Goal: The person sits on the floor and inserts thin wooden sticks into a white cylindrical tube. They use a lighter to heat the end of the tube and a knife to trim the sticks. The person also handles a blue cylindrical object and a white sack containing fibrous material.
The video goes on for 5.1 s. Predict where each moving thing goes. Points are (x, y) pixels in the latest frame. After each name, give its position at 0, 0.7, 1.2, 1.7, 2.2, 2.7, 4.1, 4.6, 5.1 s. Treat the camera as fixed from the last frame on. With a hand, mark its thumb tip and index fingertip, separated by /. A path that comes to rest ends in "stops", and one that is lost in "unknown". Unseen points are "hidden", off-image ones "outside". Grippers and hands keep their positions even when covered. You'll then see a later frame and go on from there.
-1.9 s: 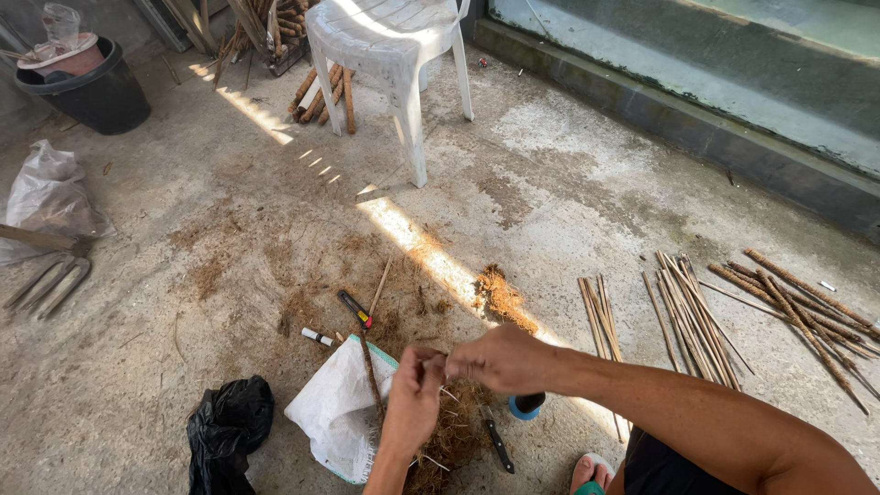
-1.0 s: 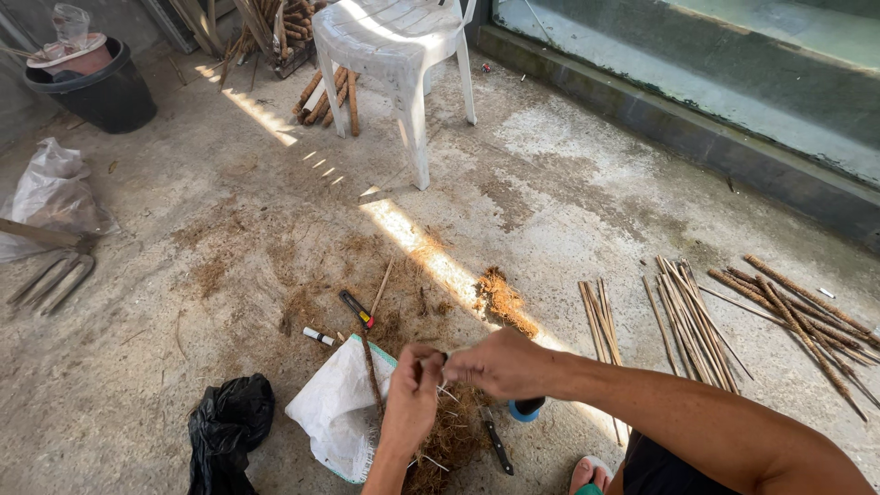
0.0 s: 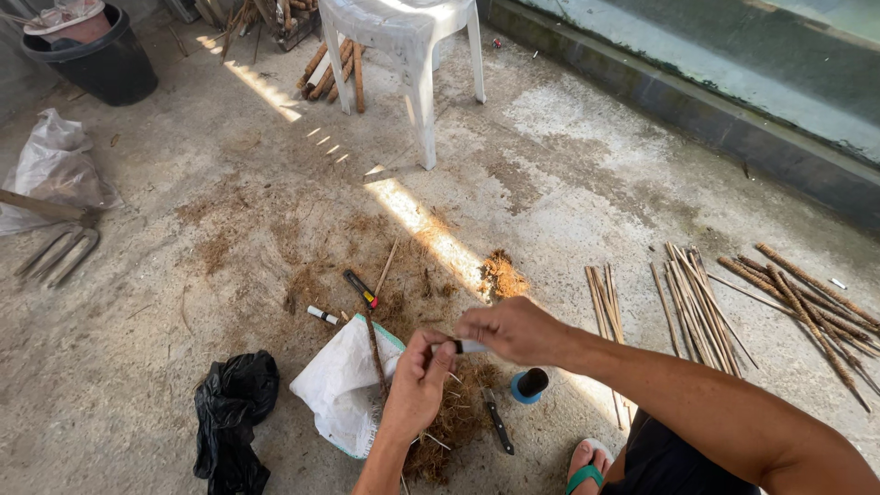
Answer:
white tube with black thread band: (459, 346) (446, 335) (445, 337) (452, 341) (450, 345) (468, 356) (468, 357) (474, 357) (471, 349)
left hand: (450, 349)/(453, 351) (431, 337)/(436, 338) (435, 340)/(438, 341) (443, 353)/(445, 349) (448, 352)/(447, 351) (460, 361)/(458, 361) (464, 365)/(454, 366) (465, 367)/(461, 366) (459, 359)/(470, 343)
right hand: (466, 334)/(464, 341) (466, 372)/(468, 373) (464, 371)/(474, 375) (464, 365)/(463, 368) (463, 359)/(464, 363) (471, 348)/(471, 352) (474, 350)/(469, 347) (479, 351)/(474, 357) (475, 357)/(470, 357)

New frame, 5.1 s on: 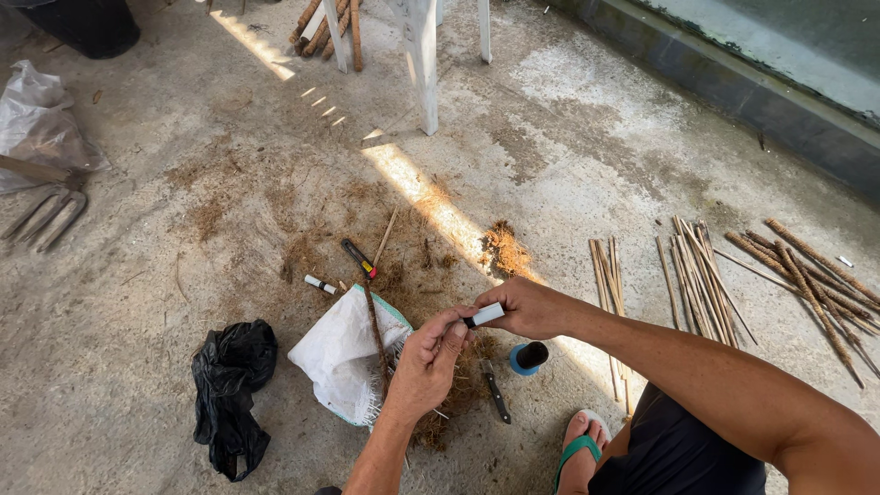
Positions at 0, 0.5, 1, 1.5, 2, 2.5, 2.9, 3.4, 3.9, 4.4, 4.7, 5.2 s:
white tube with black thread band: (474, 319) (446, 302) (482, 324) (461, 316) (458, 305) (456, 304) (462, 309) (454, 304) (457, 308) (461, 324) (466, 322) (480, 301)
left hand: (462, 329)/(473, 313) (441, 312)/(446, 295) (471, 334)/(474, 313) (461, 328)/(465, 310) (453, 318)/(449, 304) (450, 318)/(448, 312) (454, 322)/(452, 315) (448, 317)/(446, 316) (449, 322)/(448, 318) (463, 331)/(457, 321) (469, 337)/(449, 309) (555, 420)/(539, 380)
right hand: (477, 326)/(473, 326) (471, 344)/(469, 345) (488, 302)/(478, 302) (480, 320)/(473, 321) (478, 341)/(480, 343) (482, 335)/(479, 340) (480, 333)/(474, 335) (481, 340)/(479, 342) (473, 346)/(471, 348) (472, 312)/(471, 308) (478, 306)/(475, 306) (492, 288)/(486, 292)

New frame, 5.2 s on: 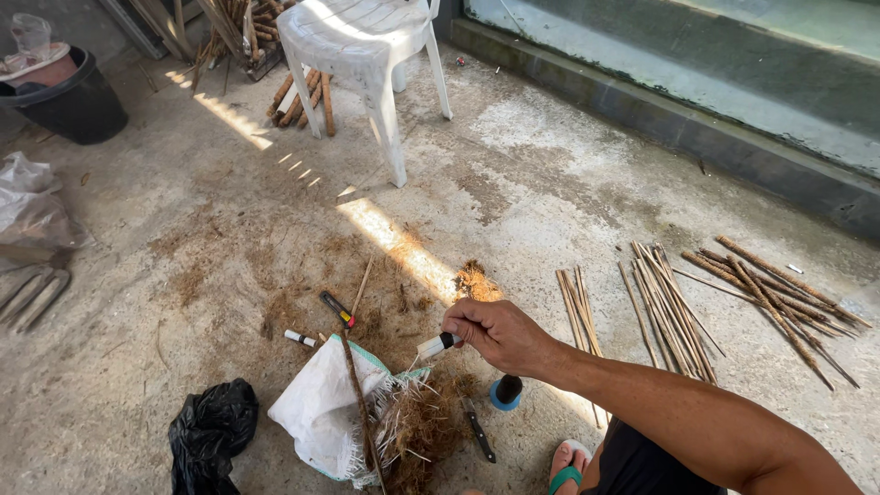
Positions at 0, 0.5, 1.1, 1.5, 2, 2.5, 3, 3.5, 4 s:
white tube with black thread band: (440, 342) (435, 342) (431, 352) (434, 356) (453, 370) (424, 347) (425, 338) (427, 342) (425, 347)
left hand: (513, 447)/(496, 410) (508, 430)/(498, 400) (428, 356)/(435, 355) (438, 360)/(439, 361) (446, 374)/(451, 371) (425, 359)/(432, 353) (421, 351)/(428, 347) (421, 357)/(427, 349) (424, 359)/(428, 350)
right hand: (449, 328)/(446, 333) (445, 328)/(442, 334) (435, 342)/(435, 338) (439, 348)/(439, 346) (447, 347)/(444, 347) (447, 362)/(448, 364) (445, 364)/(445, 366) (447, 362)/(446, 364) (444, 355)/(443, 355)

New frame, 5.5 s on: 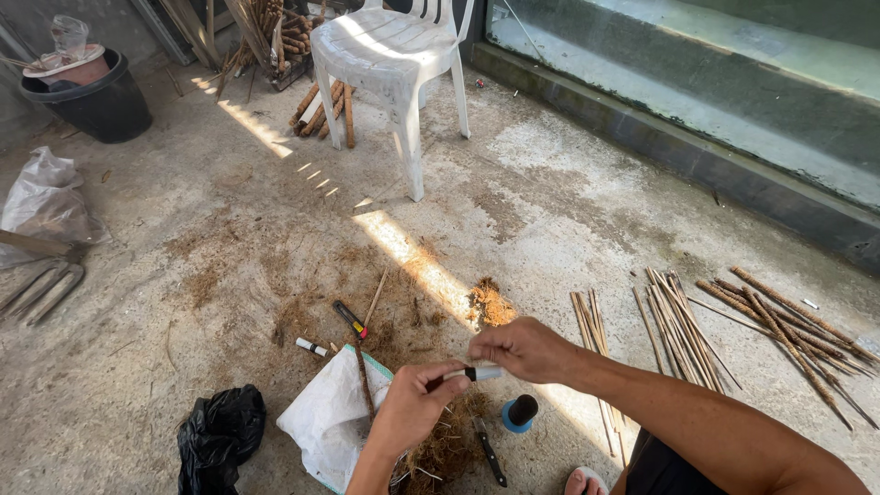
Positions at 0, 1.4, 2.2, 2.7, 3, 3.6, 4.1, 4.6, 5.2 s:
white tube with black thread band: (473, 374) (457, 346) (467, 362) (463, 353) (475, 373) (474, 370) (455, 347) (458, 349) (448, 367)
left hand: (460, 383)/(467, 378) (447, 355)/(453, 345) (457, 364)/(465, 353) (450, 362)/(458, 350) (461, 374)/(469, 369) (461, 371)/(468, 364) (441, 356)/(448, 347) (445, 356)/(453, 347) (448, 372)/(457, 365)
right hand: (476, 358)/(472, 361) (475, 379)/(472, 381) (479, 361)/(473, 362) (476, 372)/(474, 377) (474, 356)/(471, 361) (474, 353)/(470, 360) (466, 387)/(471, 394) (466, 390)/(470, 395) (465, 378)/(466, 384)

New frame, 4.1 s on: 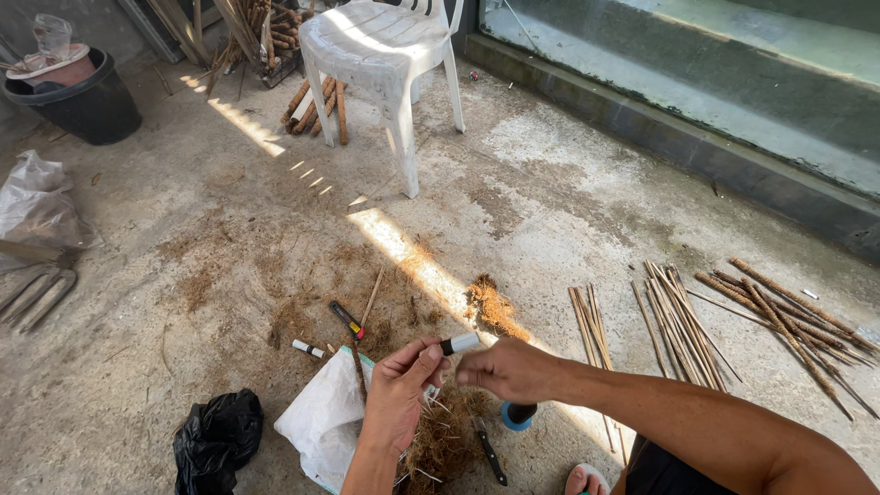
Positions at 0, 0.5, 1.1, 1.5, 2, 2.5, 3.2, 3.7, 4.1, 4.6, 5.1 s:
white tube with black thread band: (452, 345) (456, 346) (446, 365) (447, 364) (468, 374) (468, 370) (449, 351) (446, 360) (452, 351) stops
left hand: (439, 354)/(446, 344) (443, 354)/(451, 344) (446, 370)/(455, 362) (447, 366)/(455, 362) (454, 375)/(463, 370) (451, 370)/(459, 363) (442, 359)/(448, 353) (445, 363)/(452, 356) (442, 356)/(451, 348) stops
right hand: (464, 384)/(470, 391) (464, 388)/(469, 392) (463, 375)/(464, 381) (463, 375)/(463, 378) (468, 361)/(465, 365) (472, 351)/(470, 359) (465, 382)/(465, 385) (465, 378)/(468, 383) (466, 381)/(472, 386) stops

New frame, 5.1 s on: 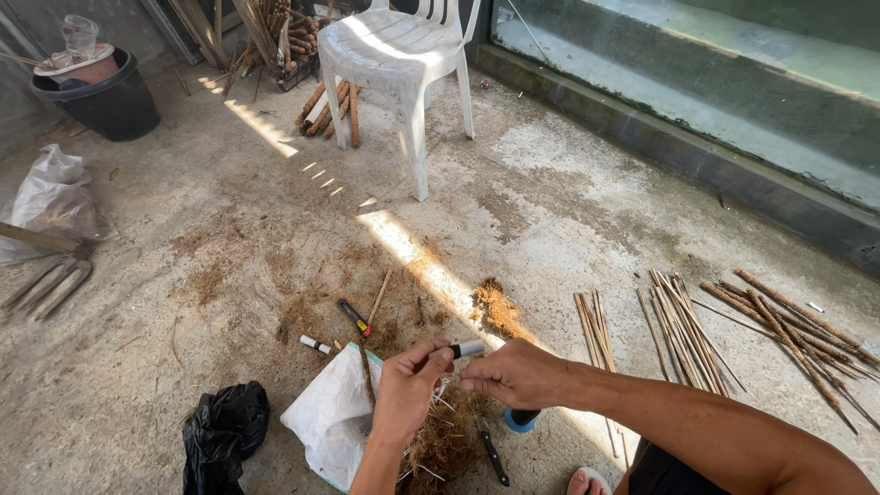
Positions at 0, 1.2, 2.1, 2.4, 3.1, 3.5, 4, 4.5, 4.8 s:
white tube with black thread band: (459, 349) (479, 371) (475, 365) (455, 360) (466, 355) (469, 361) (469, 360) (461, 352) (474, 370)
left hand: (448, 353)/(457, 346) (463, 367)/(471, 363) (459, 365)/(468, 358) (452, 363)/(462, 359) (449, 361)/(461, 350) (450, 365)/(460, 355) (452, 363)/(464, 356) (442, 357)/(452, 347) (459, 368)/(467, 365)
right hand: (470, 384)/(479, 391) (477, 351)/(474, 359) (475, 347)/(472, 355) (468, 373)/(467, 378) (475, 364)/(473, 371) (480, 353)/(474, 358) (474, 363)/(469, 366) (471, 377)/(469, 383) (474, 350)/(469, 356)

